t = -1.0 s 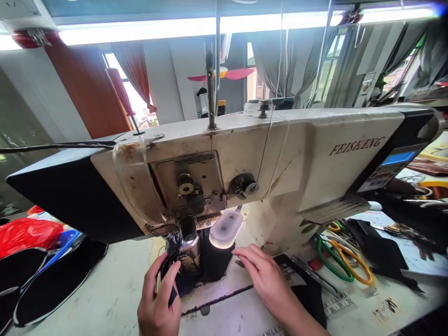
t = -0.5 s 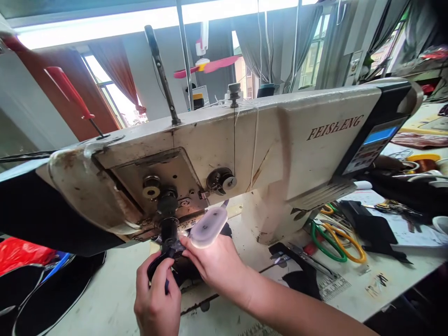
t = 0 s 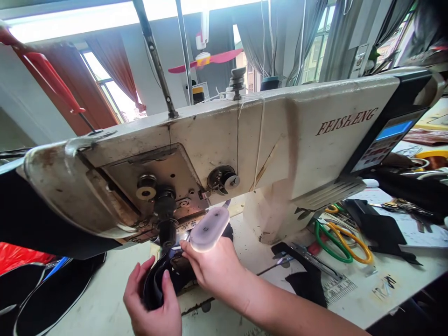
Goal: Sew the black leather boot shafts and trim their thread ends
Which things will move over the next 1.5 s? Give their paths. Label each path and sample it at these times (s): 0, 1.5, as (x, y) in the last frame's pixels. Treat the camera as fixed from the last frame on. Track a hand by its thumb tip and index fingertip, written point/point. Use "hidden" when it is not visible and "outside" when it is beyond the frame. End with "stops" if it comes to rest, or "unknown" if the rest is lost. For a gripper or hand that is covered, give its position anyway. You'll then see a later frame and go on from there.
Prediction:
left hand: (167, 267)/(137, 259) (161, 271)/(166, 265)

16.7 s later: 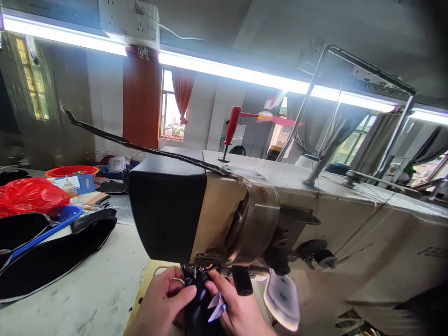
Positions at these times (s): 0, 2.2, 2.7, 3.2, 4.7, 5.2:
black leather boot shaft: (197, 303) (122, 280) (122, 280) (116, 281) (78, 259) (78, 259)
black leather boot shaft: (57, 257) outside hidden hidden (183, 306) (186, 299)
small metal thread snips: (218, 307) hidden hidden hidden (226, 324) (221, 319)
left hand: (200, 282)/(193, 283) (42, 200)/(37, 198) unknown

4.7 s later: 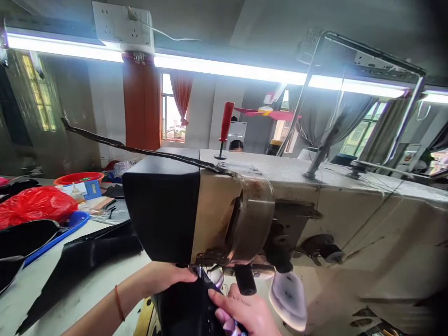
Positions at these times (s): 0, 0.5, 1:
black leather boot shaft: (186, 308) (188, 304) (199, 316)
small metal thread snips: (232, 326) (226, 320) (236, 312)
right hand: (221, 315)/(208, 298) (217, 310)/(206, 297) (220, 299)/(207, 278)

